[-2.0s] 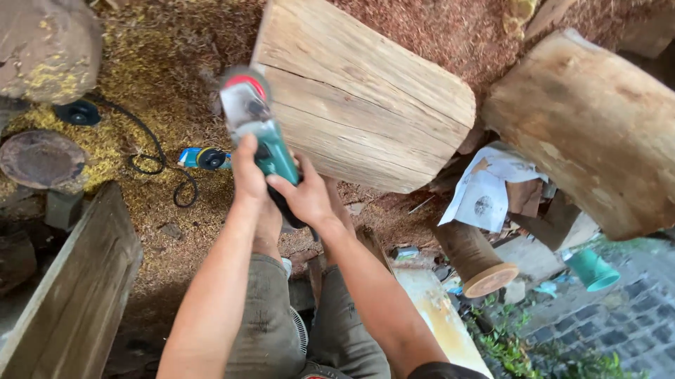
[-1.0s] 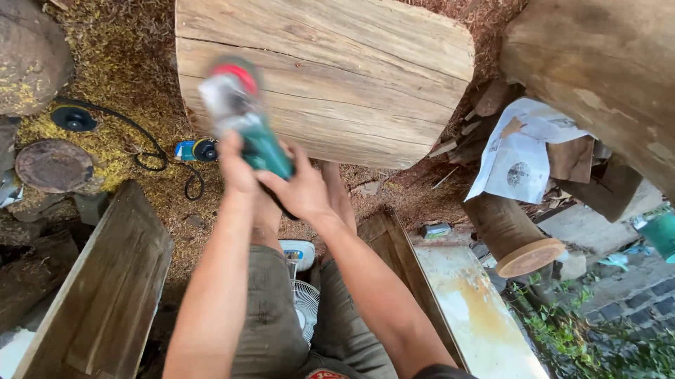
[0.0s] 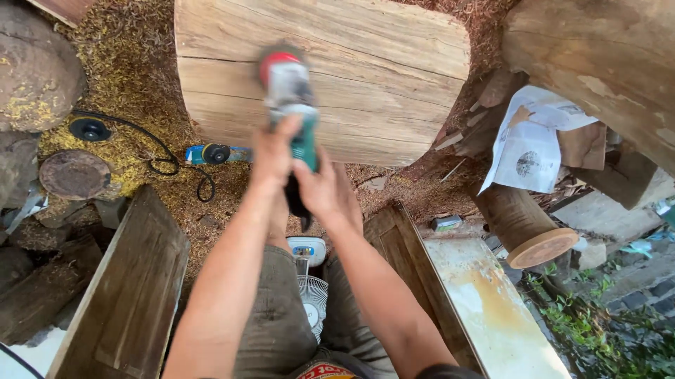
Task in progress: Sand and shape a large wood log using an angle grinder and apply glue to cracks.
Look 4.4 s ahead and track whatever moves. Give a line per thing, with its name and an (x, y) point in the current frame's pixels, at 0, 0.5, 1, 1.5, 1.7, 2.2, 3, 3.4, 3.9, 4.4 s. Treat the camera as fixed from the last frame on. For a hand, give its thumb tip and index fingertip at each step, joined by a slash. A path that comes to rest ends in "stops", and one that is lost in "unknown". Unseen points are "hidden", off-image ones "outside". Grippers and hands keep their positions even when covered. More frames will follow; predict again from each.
green angle grinder with red wire brush: (295, 121) (225, 111) (242, 121) (196, 131) (206, 129) (428, 143) (324, 131) (427, 160) (438, 174) (441, 183)
left hand: (295, 119)/(298, 121) (218, 109)/(233, 110) (240, 124)/(244, 117) (184, 135)/(211, 133) (196, 133)/(229, 130) (457, 151)/(431, 146) (337, 138)/(332, 131) (443, 173)/(421, 161) (457, 189)/(441, 174) (453, 191)/(435, 182)
right hand: (296, 163)/(312, 143) (233, 158)/(253, 132) (244, 166)/(260, 144) (212, 173)/(236, 142) (224, 176)/(248, 141) (402, 175)/(394, 163) (319, 169)/(336, 145) (409, 187)/(410, 171) (415, 196)/(418, 183) (424, 207)/(436, 193)

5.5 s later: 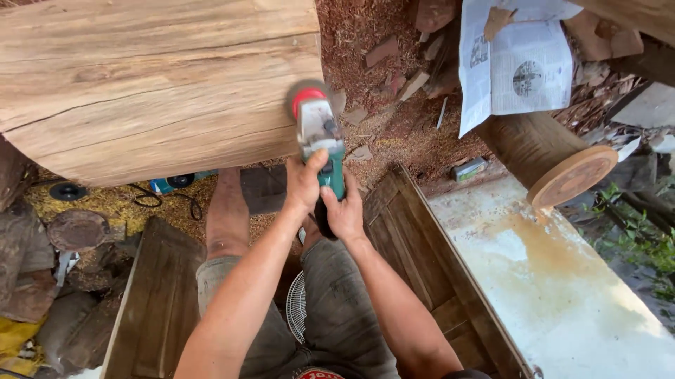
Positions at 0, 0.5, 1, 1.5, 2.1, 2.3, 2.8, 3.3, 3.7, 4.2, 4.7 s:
green angle grinder with red wire brush: (323, 151) (301, 157) (295, 124) (96, 186) (238, 140) (168, 144) (257, 127) (210, 122) (160, 155) (232, 171) (71, 256)
left hand: (323, 152)/(329, 147) (290, 157)/(303, 146) (288, 114)/(306, 127) (64, 189)/(107, 176) (231, 147)/(243, 147) (151, 140)/(171, 145) (256, 126)/(263, 132) (208, 119)/(208, 123) (148, 153)/(166, 147) (220, 186)/(234, 176) (48, 261)/(87, 246)
right hand: (322, 191)/(337, 170) (313, 193)/(330, 170) (301, 158)/(310, 148) (120, 219)/(157, 185) (261, 177)/(258, 176) (190, 176)/(195, 168) (262, 161)/(258, 152) (226, 160)/(228, 152) (183, 191)/(200, 166) (252, 206)/(246, 194) (95, 283)/(118, 256)

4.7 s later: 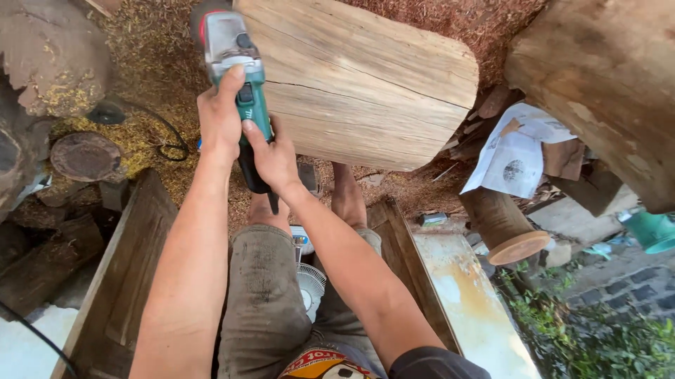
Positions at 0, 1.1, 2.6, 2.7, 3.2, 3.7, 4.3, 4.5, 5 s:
green angle grinder with red wire brush: (241, 82) (323, 86) (331, 115) (350, 125) (361, 68) (408, 48) (322, 30) (294, 51) (414, 139)
left hand: (241, 72)/(252, 83) (310, 73)/(329, 90) (315, 108)/(334, 113) (341, 118)/(354, 126) (359, 55)/(358, 72) (418, 33)/(405, 51) (318, 19)/(318, 21) (279, 44)/(294, 52) (430, 149)/(420, 137)
right hand: (248, 123)/(262, 112) (326, 124)/(342, 114) (340, 151)/(361, 133) (358, 159)/(376, 144) (366, 103)/(378, 99) (405, 83)/(401, 88) (332, 73)/(340, 66) (309, 96)/(320, 81) (396, 168)/(394, 160)

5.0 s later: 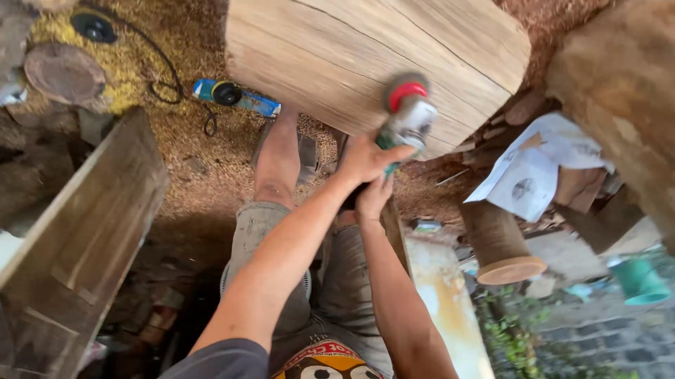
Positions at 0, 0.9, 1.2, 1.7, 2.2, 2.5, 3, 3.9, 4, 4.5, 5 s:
green angle grinder with red wire brush: (399, 139) (409, 42) (522, 65) outside (492, 21) (527, 45) outside (317, 25) (333, 30) (336, 28) (341, 34)
left hand: (411, 153)/(403, 138) (448, 23)/(412, 45) (568, 66)/(512, 86) outside (530, 10)/(481, 36) (564, 41)/(514, 62) outside outside/(335, 23) outside/(350, 37) outside outside/(360, 34)
right hand: (380, 171)/(380, 161) (397, 81)/(378, 76) (499, 105)/(471, 92) outside (474, 58)/(453, 62) (506, 81)/(483, 75) outside/(251, 17) (330, 37)/(334, 66) (344, 46)/(343, 71) (348, 37)/(347, 63) (357, 39)/(356, 86)

